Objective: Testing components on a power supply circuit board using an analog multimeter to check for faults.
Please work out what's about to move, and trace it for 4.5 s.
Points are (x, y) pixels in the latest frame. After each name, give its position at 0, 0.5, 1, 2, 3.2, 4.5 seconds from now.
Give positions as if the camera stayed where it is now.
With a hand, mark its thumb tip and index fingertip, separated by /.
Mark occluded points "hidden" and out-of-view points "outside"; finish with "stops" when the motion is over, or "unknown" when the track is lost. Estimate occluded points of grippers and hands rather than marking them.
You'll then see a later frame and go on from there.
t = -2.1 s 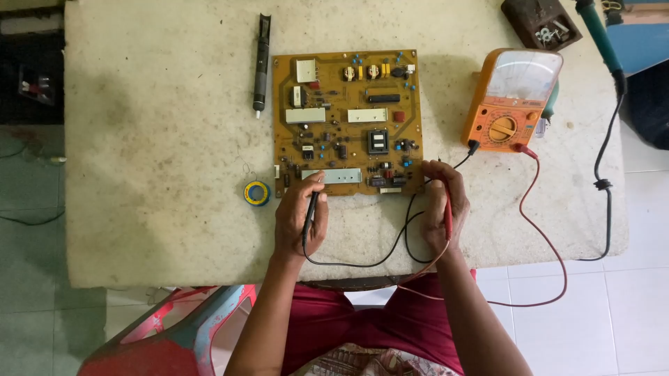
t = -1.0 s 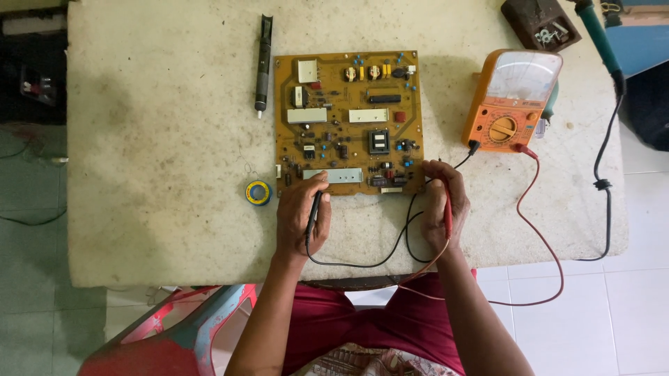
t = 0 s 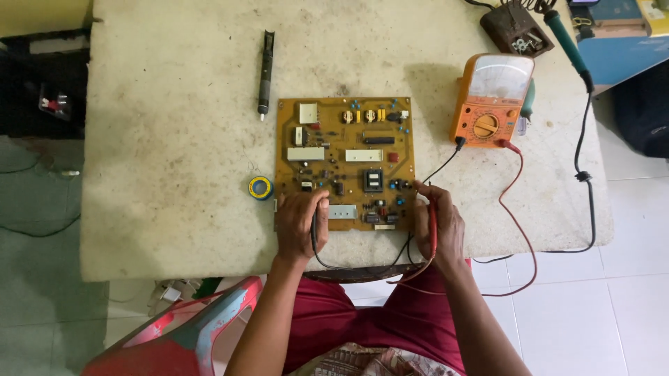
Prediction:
red multimeter probe: (433, 227) (452, 239) (457, 233) (475, 207) stops
left hand: (326, 201)/(330, 193) (327, 202)/(329, 190) (324, 206)/(329, 184) stops
right hand: (415, 202)/(419, 191) (442, 214)/(448, 209) (440, 201)/(432, 187) (461, 182)/(451, 169) stops

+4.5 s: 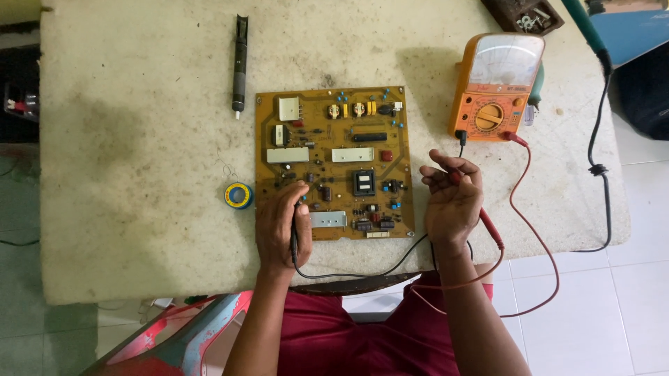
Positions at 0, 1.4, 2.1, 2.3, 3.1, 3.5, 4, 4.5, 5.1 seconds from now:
black multimeter probe: (295, 232) (294, 234) (293, 235) (294, 234) (300, 169) (261, 128) (258, 141) (279, 125) (277, 128)
red multimeter probe: (481, 210) (480, 210) (479, 215) (478, 212) (452, 187) (450, 180) (357, 151) (353, 158) (353, 150)
left hand: (302, 206)/(310, 185) (302, 206)/(310, 187) (302, 210)/(306, 190) (302, 208)/(306, 190) (317, 149)/(324, 129) (271, 120)/(279, 109) (269, 137)/(270, 127) (300, 122)/(299, 116) (293, 122)/(293, 124)
right hand: (464, 179)/(452, 164) (465, 180)/(455, 164) (457, 184)/(449, 166) (456, 185)/(450, 166) (428, 159)/(430, 155) (431, 156)/(430, 144) (335, 144)/(341, 136) (336, 149)/(340, 145) (337, 141)/(338, 136)

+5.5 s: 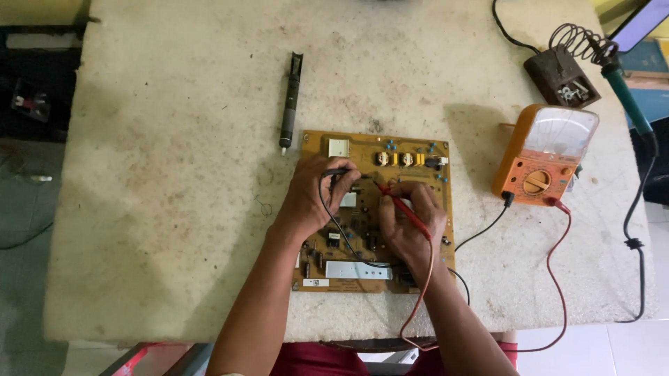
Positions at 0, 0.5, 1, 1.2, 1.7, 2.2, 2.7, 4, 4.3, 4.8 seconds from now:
black multimeter probe: (338, 171) (341, 172) (341, 170) (341, 170) (336, 169) (322, 169) stops
red multimeter probe: (405, 209) (401, 207) (401, 207) (400, 206) (400, 207) (386, 207) (387, 205) (394, 212) stops
left hand: (360, 166)/(359, 167) (359, 171)/(358, 173) (357, 167)/(357, 174) (359, 166)/(358, 173) (354, 164)/(355, 172) (338, 164)/(337, 170) (341, 167)/(340, 174) stops
right hand: (388, 198)/(392, 196) (387, 194)/(390, 192) (385, 195)/(389, 192) (384, 195)/(388, 192) (382, 196)/(387, 193) (367, 198)/(373, 193) (368, 195)/(375, 189) (373, 198)/(378, 196) stops

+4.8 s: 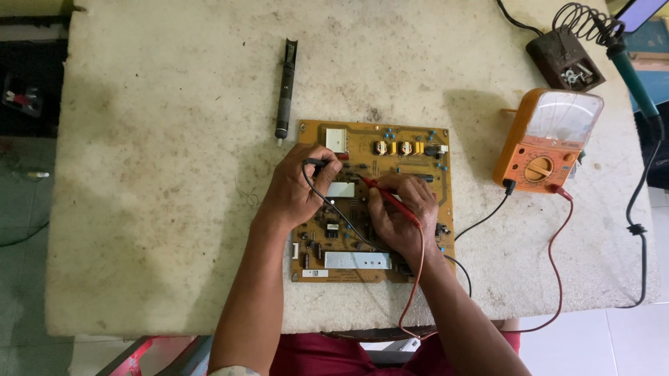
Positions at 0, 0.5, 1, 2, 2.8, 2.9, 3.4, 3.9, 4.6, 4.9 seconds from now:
yellow-brown power supply circuit board: (374, 202) (374, 202) (373, 202) (369, 188) (376, 186) (376, 186) (376, 186) (392, 178) stops
black multimeter probe: (320, 162) (317, 161) (292, 159) (260, 156) (252, 157) (249, 155) (303, 200) (322, 191) (339, 183) (339, 181)
red multimeter probe: (393, 202) (405, 201) (461, 250) (476, 245) (480, 270) (482, 268) (483, 265) (491, 256) (421, 216) (421, 207)
left hand: (336, 157)/(336, 166) (334, 154)/(337, 160) (299, 144)/(305, 143) (269, 141)/(280, 147) (263, 147)/(276, 152) (261, 146)/(274, 152) (311, 193)/(303, 193) (340, 179)/(330, 189) (350, 190)/(352, 185) (356, 185)/(357, 186)
right hand: (371, 188)/(376, 186) (375, 191)/(382, 186) (449, 223)/(447, 215) (456, 226)/(460, 210) (469, 247)/(466, 242) (470, 247)/(468, 242) (455, 252)/(458, 244) (465, 238)/(481, 235) (395, 212)/(410, 206) (400, 205)/(419, 200)

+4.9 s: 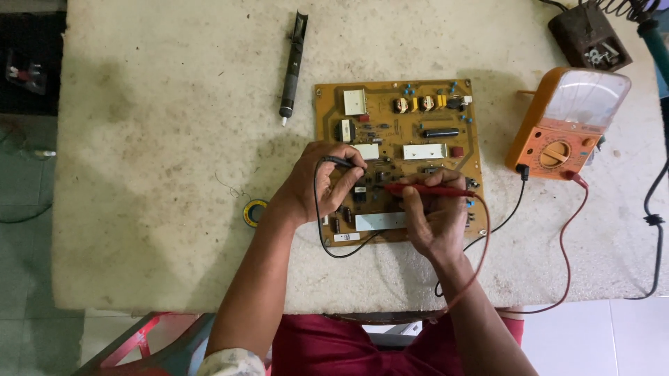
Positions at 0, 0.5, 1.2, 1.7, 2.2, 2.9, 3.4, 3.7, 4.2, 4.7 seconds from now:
right hand: (407, 188)/(427, 183) (405, 186)/(424, 183) (406, 184)/(425, 185) (403, 183)/(420, 185) (403, 186)/(423, 186) (401, 185)/(420, 187) stops

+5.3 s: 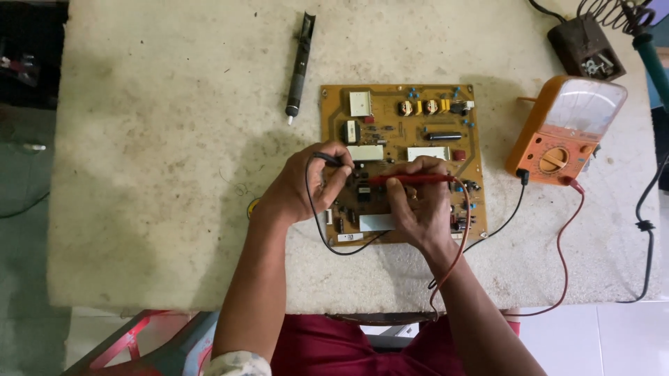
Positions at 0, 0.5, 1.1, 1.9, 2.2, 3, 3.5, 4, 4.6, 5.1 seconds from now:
red multimeter probe: (412, 179) (404, 182) (398, 185) (402, 189) (400, 188) (400, 187) (400, 186) (400, 187) (400, 187) (462, 191)
right hand: (385, 177)/(405, 168) (382, 182)/(400, 178) (375, 187)/(389, 181) (374, 183)/(391, 180) (375, 182)/(390, 181) (376, 182)/(391, 181) (378, 183)/(394, 182) (377, 182)/(392, 183) (375, 182)/(390, 181) (437, 170)/(461, 178)

